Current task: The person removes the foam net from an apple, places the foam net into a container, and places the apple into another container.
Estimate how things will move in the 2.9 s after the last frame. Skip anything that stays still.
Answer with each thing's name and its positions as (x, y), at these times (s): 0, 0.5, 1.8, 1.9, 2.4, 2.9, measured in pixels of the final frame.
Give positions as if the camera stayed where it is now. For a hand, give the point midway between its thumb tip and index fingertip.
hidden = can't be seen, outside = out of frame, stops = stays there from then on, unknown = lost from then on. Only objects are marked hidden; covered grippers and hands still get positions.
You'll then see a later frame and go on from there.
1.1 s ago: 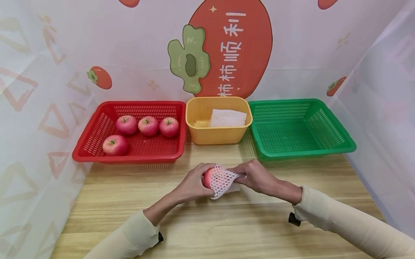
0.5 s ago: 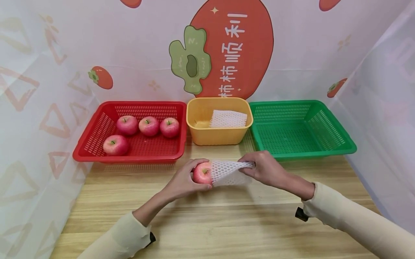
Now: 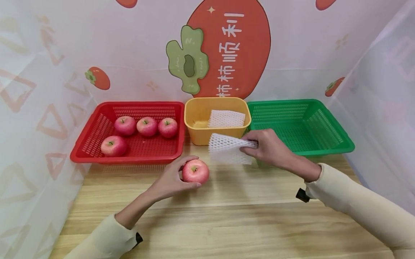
red apple: (195, 172) (179, 155) (143, 137) (142, 138) (143, 141) (143, 143)
white foam net: (230, 148) (220, 124) (204, 106) (201, 107) (198, 119) (198, 119)
left hand: (197, 172) (180, 155) (141, 134) (141, 135) (140, 139) (141, 141)
right hand: (237, 149) (227, 123) (206, 105) (203, 107) (201, 108) (219, 110)

